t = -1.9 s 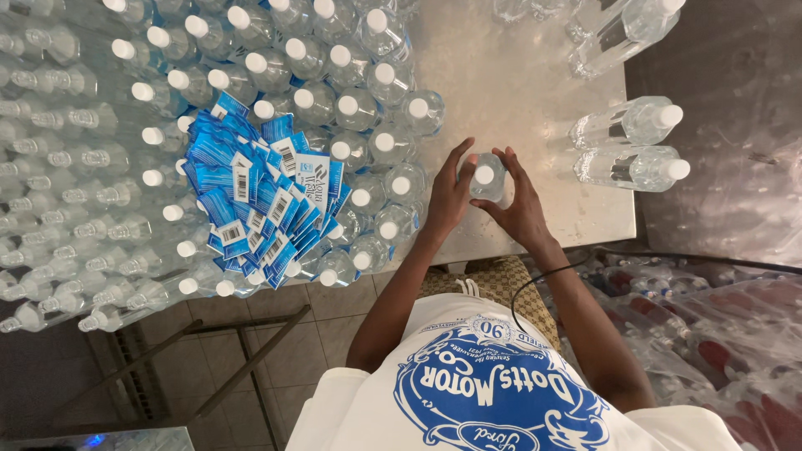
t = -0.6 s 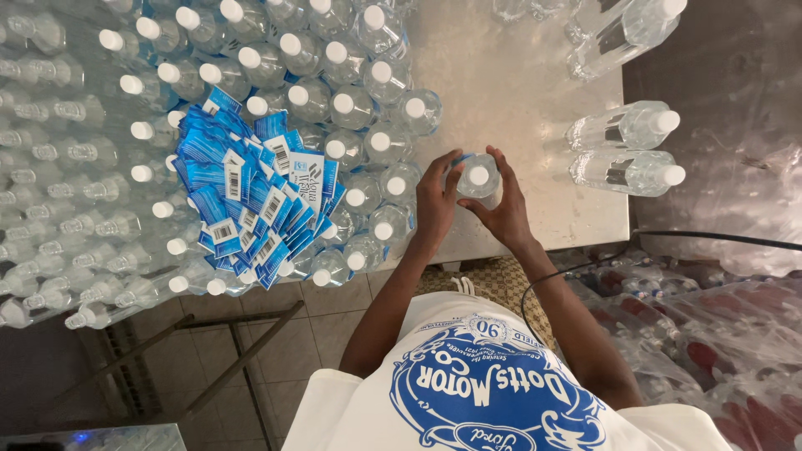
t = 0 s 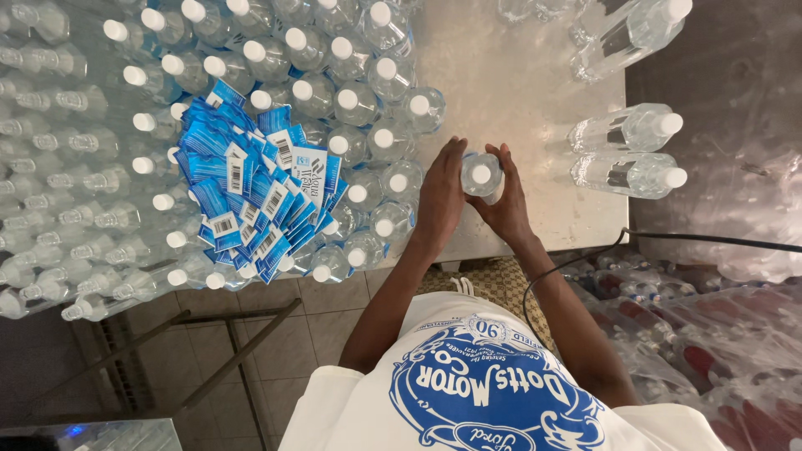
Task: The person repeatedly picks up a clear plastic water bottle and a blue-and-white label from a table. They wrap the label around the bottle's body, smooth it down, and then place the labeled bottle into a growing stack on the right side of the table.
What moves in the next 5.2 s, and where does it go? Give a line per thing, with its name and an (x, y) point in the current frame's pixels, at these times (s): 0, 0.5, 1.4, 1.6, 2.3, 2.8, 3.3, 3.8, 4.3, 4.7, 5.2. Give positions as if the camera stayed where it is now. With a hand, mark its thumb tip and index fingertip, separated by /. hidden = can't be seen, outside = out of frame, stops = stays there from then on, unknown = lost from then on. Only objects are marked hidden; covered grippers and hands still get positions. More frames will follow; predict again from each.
clear water bottle with white cap: (481, 177) (482, 176) (479, 176) (478, 176) (479, 175) (479, 174) (478, 175) (463, 166) (438, 157) stops
left hand: (460, 176)/(465, 141) (467, 154)/(474, 144) (460, 192)/(460, 152) (455, 189)/(461, 151) (452, 173)/(462, 149) (449, 172)/(459, 151) (445, 173)/(456, 155) (451, 244)/(451, 219) (402, 299)/(416, 274) (399, 313)/(413, 290) (270, 281)/(245, 254)
right hand: (460, 195)/(505, 142) (461, 198)/(505, 142) (465, 202)/(498, 148) (467, 197)/(498, 149) (461, 198)/(495, 147) (462, 195)/(494, 150) (459, 199)/(494, 154) (441, 190)/(470, 163) (423, 189)/(450, 138) (420, 192)/(446, 144) (496, 185)/(502, 170)

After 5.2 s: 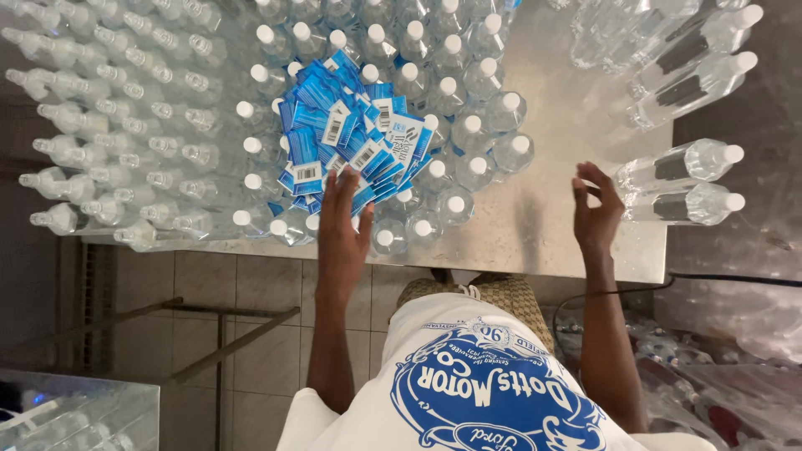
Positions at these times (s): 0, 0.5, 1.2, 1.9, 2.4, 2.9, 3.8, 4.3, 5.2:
clear water bottle with white cap: (680, 202) (683, 204) (560, 207) (557, 200) stops
blue-and-white sleeve label: hidden hidden (337, 192) (512, 221) (520, 230) (570, 223) (553, 239) (530, 218) (536, 212)
left hand: (370, 204)/(357, 173) (351, 216)/(352, 193) (342, 193)/(344, 181) (486, 218)/(490, 209) (512, 222)/(500, 206) (577, 242)/(555, 197) (567, 256)/(552, 219) (522, 221)/(509, 208) (543, 216)/(535, 205)
right hand: (574, 177)/(583, 163) (655, 209)/(743, 202) (536, 215)/(585, 195) (565, 210)/(542, 199) (552, 237)/(552, 220) (583, 215)/(583, 210) (577, 227)/(581, 215) (549, 223)/(548, 214) (547, 226)/(571, 217)

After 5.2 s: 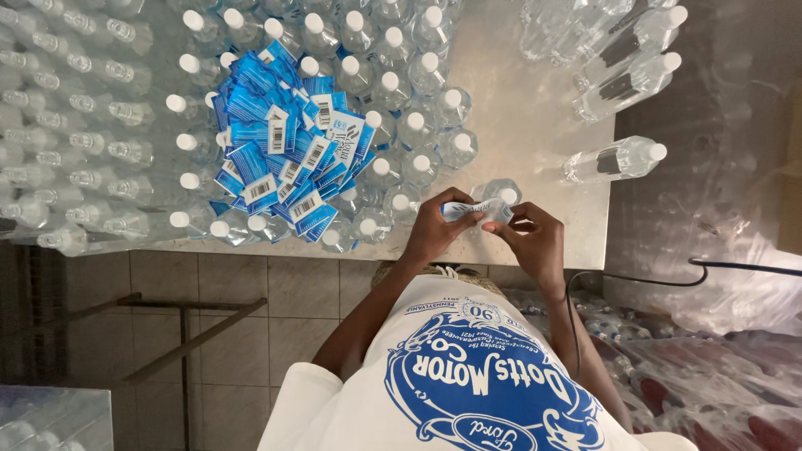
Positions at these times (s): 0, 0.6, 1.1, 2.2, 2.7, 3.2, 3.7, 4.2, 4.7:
blue-and-white sleeve label: (476, 212) (479, 209) (477, 214) (503, 224) (510, 227) (499, 236) (510, 222) (509, 198) (512, 185)
left hand: (482, 216)/(475, 205) (478, 209)/(475, 199) (484, 213)/(473, 197) (478, 199)/(479, 186) (484, 210)/(480, 179) (493, 213)/(490, 174) (486, 199)/(496, 192) (502, 187)/(496, 158) (518, 190)/(507, 148)
right hand: (486, 225)/(509, 216) (493, 212)/(498, 223) (488, 224)/(482, 213) (506, 237)/(518, 238) (509, 241)/(527, 246) (510, 257)/(515, 237) (526, 236)/(533, 228) (519, 221)/(569, 184) (507, 228)/(526, 204)

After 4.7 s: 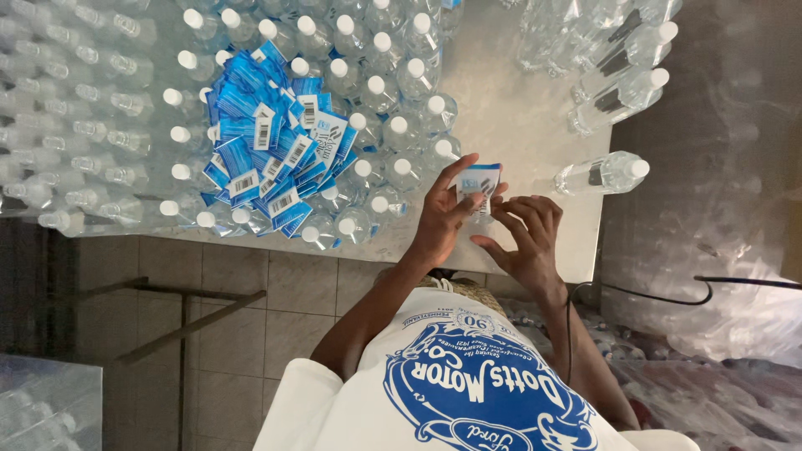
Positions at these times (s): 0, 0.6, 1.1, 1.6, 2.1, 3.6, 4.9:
blue-and-white sleeve label: (477, 192) (480, 191) (493, 213) (487, 209) (485, 205) hidden hidden
left hand: (481, 197)/(473, 155) (465, 187)/(466, 155) (479, 201)/(487, 172) (476, 198)/(476, 175) (473, 192)/(477, 171) (465, 195)/(473, 178) (458, 193)/(464, 187)
right hand: (472, 235)/(491, 212) (497, 219)/(507, 215) (537, 205)/(509, 192) (508, 192)/(506, 188) (505, 181)/(504, 176) (467, 224)/(519, 184) (461, 223)/(493, 192)

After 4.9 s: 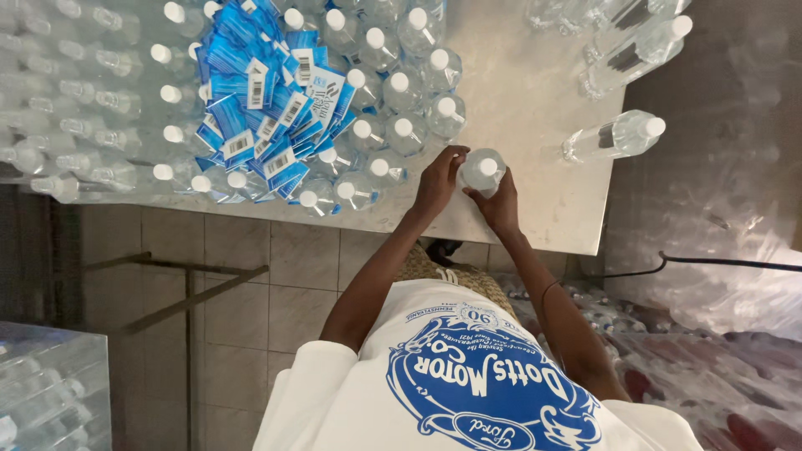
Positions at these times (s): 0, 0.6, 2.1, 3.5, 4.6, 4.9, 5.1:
clear water bottle with white cap: (482, 172) (433, 157) stops
blue-and-white sleeve label: (238, 147) (232, 148) (464, 197) (464, 216) (493, 177) (483, 171) (477, 183)
left hand: (462, 157)/(468, 150) (235, 184)/(233, 149) (459, 175)/(462, 160) (355, 310)/(351, 290) (342, 293)/(350, 283) (334, 292)/(339, 292) (378, 242)/(384, 233)
right hand: (464, 191)/(499, 158) (424, 187)/(461, 155) (517, 200)/(537, 147) (469, 201)/(467, 207) (504, 172)/(496, 173) (491, 178)/(488, 168) (484, 183)/(484, 178)

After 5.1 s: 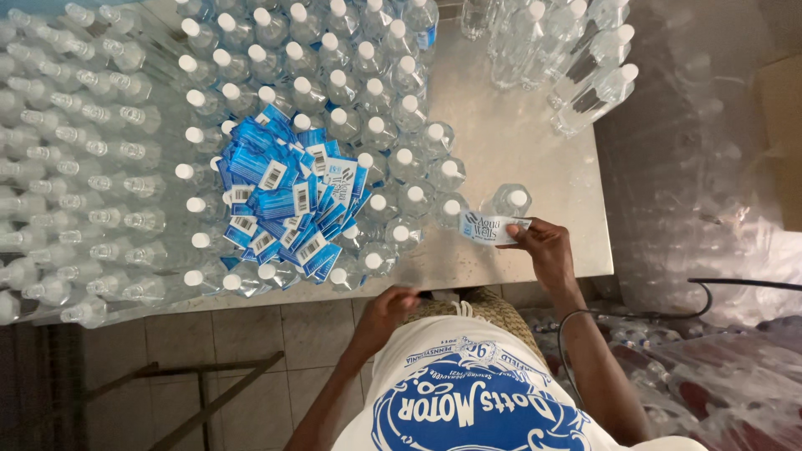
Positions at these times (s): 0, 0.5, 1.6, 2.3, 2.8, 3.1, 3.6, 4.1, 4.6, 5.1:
blue-and-white sleeve label: (494, 228) (474, 256) (462, 273) (464, 280) (462, 275) (456, 276) (490, 255) (517, 202) (524, 193) (520, 195)
left hand: (415, 301)/(416, 292) (473, 257)/(458, 223) (460, 273)/(455, 255) (438, 262)/(453, 255) (458, 261)/(464, 260) (453, 245)/(455, 240) (485, 235)/(487, 223) (525, 201)/(515, 183) (505, 186)/(509, 173) (506, 193)/(500, 173)
right hand: (507, 227)/(505, 223) (490, 254)/(491, 252) (476, 275)/(485, 274) (478, 258)/(467, 242) (479, 280)/(461, 260) (484, 276)/(468, 259) (545, 250)/(514, 225) (541, 198)/(546, 184) (549, 191)/(539, 173) (516, 218)/(529, 175)

